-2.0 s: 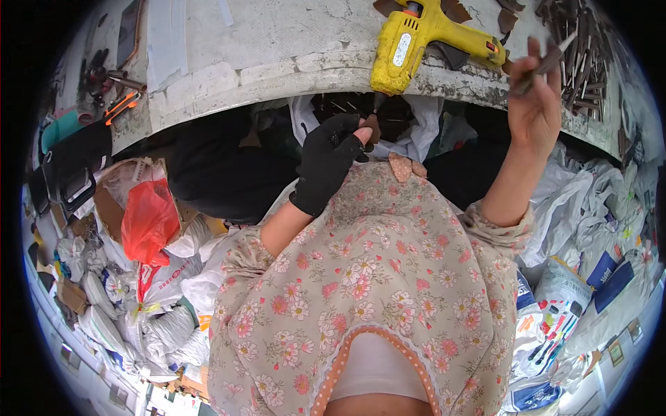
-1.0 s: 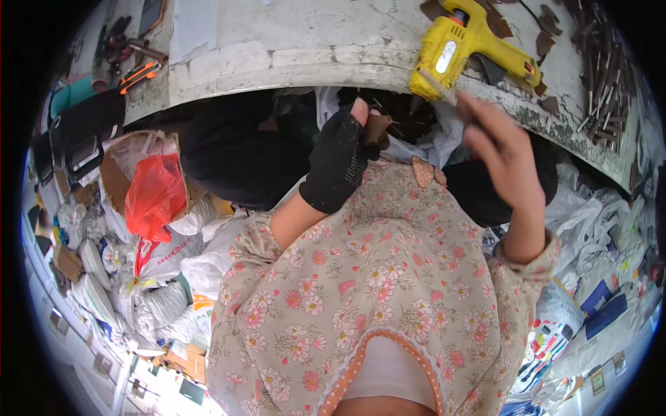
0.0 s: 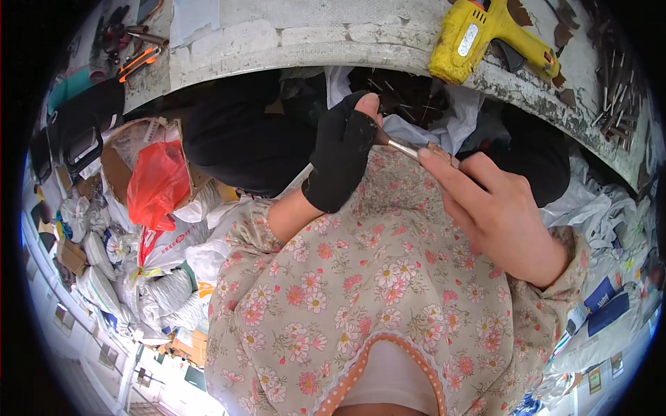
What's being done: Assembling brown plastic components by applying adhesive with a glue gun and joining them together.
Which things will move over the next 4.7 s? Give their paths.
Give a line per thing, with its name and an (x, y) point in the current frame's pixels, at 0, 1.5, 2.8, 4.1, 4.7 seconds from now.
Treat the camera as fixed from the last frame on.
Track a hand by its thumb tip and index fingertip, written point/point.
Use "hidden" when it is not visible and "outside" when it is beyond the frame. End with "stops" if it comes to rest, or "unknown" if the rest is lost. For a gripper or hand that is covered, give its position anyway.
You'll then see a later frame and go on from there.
brown rod with metal tip: hidden (597, 70) (523, 52) (430, 150) (401, 97)
small brown plastic piece: hidden (355, 52) (419, 110) (380, 133) hidden
left hand: (372, 97)/(380, 123) (347, 57)/(344, 32) (409, 109)/(409, 102) (389, 137)/(388, 128) outside
right hand: (454, 193)/(428, 156) (595, 72)/(600, 75) (510, 63)/(525, 24) (431, 166)/(418, 137) (397, 112)/(389, 95)

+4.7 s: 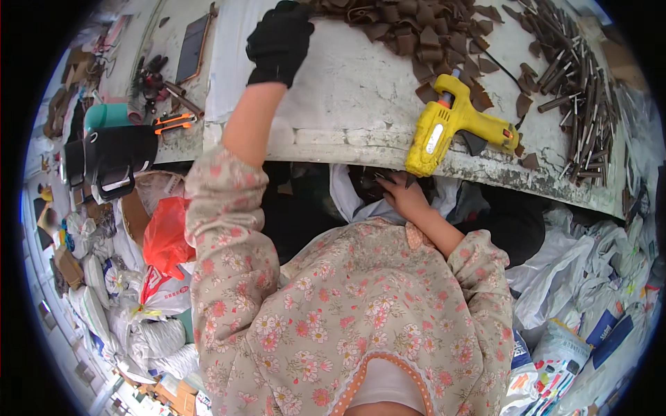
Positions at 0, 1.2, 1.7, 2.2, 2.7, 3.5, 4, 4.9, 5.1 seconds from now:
yellow glue gun: (455, 122) (441, 117) (442, 118) (449, 119) stops
brown rod with metal tip: hidden (479, 134) (478, 127) (414, 230) (412, 246) hidden hidden hidden hidden
small brown plastic piece: hidden (390, 200) (397, 194) (369, 203) (374, 227) hidden hidden hidden hidden
brown rod with metal tip: hidden hidden hidden hidden hidden hidden (572, 156) (539, 114) (485, 133)
small brown plastic piece: hidden hidden hidden hidden hidden (340, 63) (341, 123) (392, 199) (394, 198)
left hand: (310, 23)/(309, 13) (385, 202)/(387, 191) (391, 196)/(391, 189) (359, 174)/(366, 195) (370, 200)/(378, 212) (333, 96)/(338, 77) (333, 132)/(333, 111) (382, 199)/(383, 190) (387, 197)/(388, 188)
right hand: (386, 194)/(379, 180) (471, 146)/(486, 115) (470, 144)/(479, 106) (432, 247)/(419, 219) (428, 262)/(406, 240) (391, 192)/(384, 181) (569, 150)/(570, 148) (525, 119)/(533, 105) (470, 147)/(488, 116)

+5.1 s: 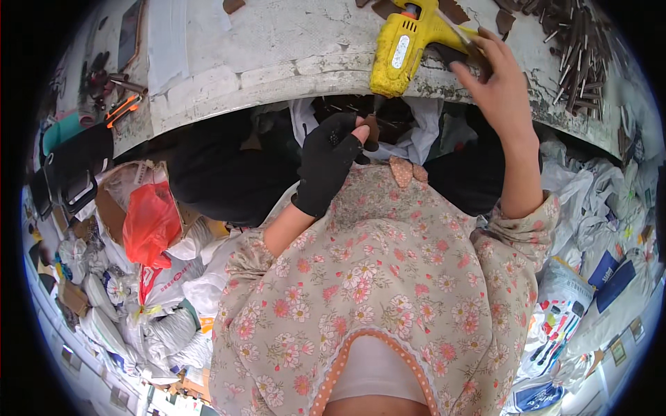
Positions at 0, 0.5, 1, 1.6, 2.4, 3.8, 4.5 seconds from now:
brown rod with metal tip: (472, 50) (465, 44) (405, 153) (398, 174) hidden hidden hidden
small brown plastic piece: (371, 129) (375, 125) (342, 135) (346, 157) hidden hidden hidden
small brown plastic piece: hidden hidden hidden hidden outside (278, 8) outside
left hand: (363, 129)/(364, 120) (366, 126)/(368, 118) (322, 106)/(332, 125) (336, 128)/(347, 148) (241, 16)/outside (276, 17)/(276, 10) (280, 10)/(285, 0)
right hand: (456, 66)/(474, 32) (458, 63)/(466, 24) (425, 174)/(405, 144) (408, 187)/(387, 165) (362, 145)/(351, 131) unknown

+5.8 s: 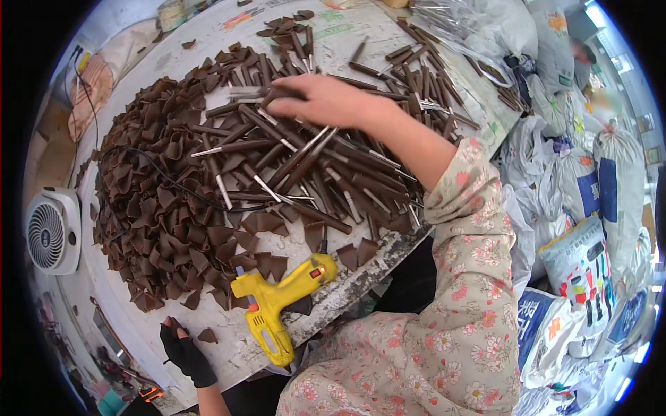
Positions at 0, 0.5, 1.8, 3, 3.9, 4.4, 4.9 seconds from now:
handful of brown rods: (276, 96) (298, 105) hidden hidden hidden hidden hidden
bundle of brown rods: (418, 33) (416, 33) (241, 117) (248, 160) stops
right hand: (279, 107)/(280, 89) (409, 43)/(427, 35) (255, 139)/(250, 104) (344, 24)/outside (389, 78)/(387, 68) (354, 102)/(354, 87) (355, 75)/(355, 64)

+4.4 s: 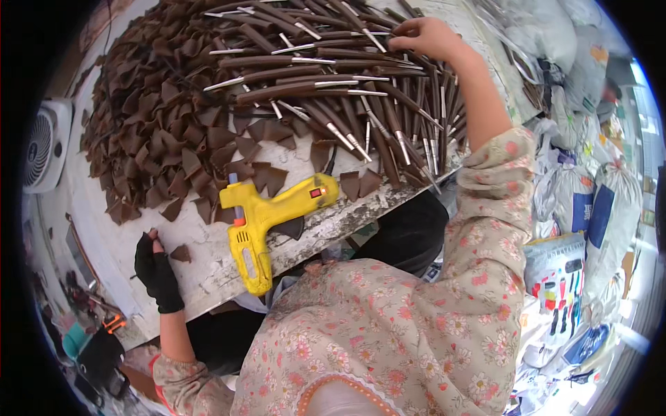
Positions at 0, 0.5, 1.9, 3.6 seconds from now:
small brown plastic piece: (153, 233) (156, 230) (160, 248) (164, 237)
left hand: (155, 241)/(154, 232) (156, 242)/(154, 231) (164, 254)/(164, 248) (166, 252)/(166, 244)
right hand: (394, 43)/(396, 31) (404, 19)/(405, 10) outside outside

